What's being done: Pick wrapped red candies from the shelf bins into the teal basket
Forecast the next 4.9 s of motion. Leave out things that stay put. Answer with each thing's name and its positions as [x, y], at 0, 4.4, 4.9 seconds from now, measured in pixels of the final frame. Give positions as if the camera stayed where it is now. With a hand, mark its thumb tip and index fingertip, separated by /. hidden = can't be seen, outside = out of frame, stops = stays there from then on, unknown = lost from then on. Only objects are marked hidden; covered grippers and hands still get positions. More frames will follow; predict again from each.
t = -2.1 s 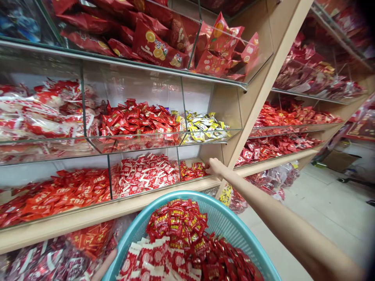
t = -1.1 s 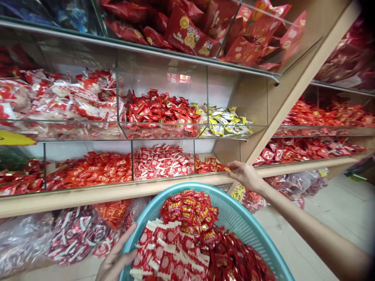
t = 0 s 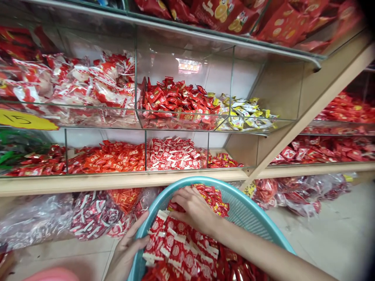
right hand: [172, 213]/[174, 205] [215, 160]/[209, 156] [214, 160]/[210, 157]

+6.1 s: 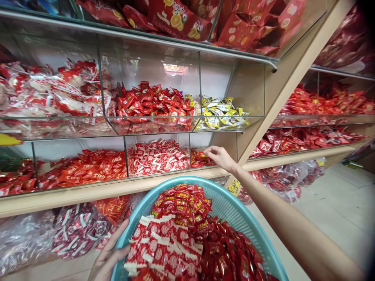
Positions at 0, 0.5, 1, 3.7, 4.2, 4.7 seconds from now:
red and yellow wrapped candy: [203, 155] [202, 188] [173, 191] hidden hidden hidden
red and yellow wrapped candy: hidden hidden hidden [217, 157] [202, 189] [214, 207]
right hand: [205, 152]/[205, 155] [205, 186]/[203, 187] [176, 195]/[169, 189] [218, 162]/[220, 155] [202, 193]/[202, 188] [220, 211]/[211, 205]

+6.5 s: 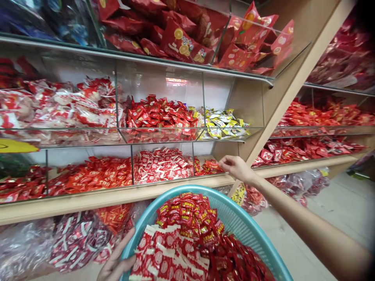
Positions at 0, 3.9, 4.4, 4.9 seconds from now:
teal plastic basket: [202, 241] hidden [201, 253] [201, 250]
red and yellow wrapped candy: hidden [210, 161] [220, 222] hidden
right hand: [219, 163]/[221, 167] [209, 165]/[206, 158] [222, 229]/[218, 222] [219, 227]/[220, 224]

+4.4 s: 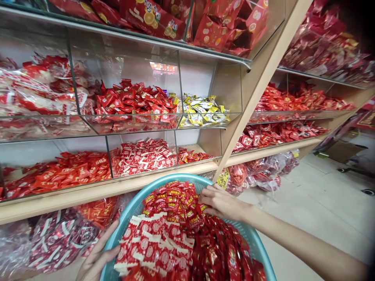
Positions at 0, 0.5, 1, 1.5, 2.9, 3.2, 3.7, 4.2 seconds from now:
teal plastic basket: [185, 235] [185, 233] [185, 233] [185, 235] [185, 244] [186, 240] [186, 232] hidden
red and yellow wrapped candy: hidden hidden hidden [193, 154] [198, 208] hidden hidden hidden
right hand: [204, 212]/[200, 206] [202, 211]/[203, 207] [197, 185]/[198, 181] [189, 159]/[191, 155] [201, 212]/[200, 207] [201, 188]/[200, 182] [188, 157]/[181, 153] [191, 153]/[187, 151]

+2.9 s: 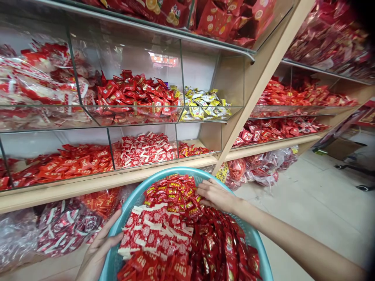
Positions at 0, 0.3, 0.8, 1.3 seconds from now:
teal plastic basket: [185, 231] [186, 228] [185, 220] hidden
right hand: [200, 202]/[199, 198] [200, 180]/[200, 174] [188, 151]/[181, 147] [191, 147]/[187, 144]

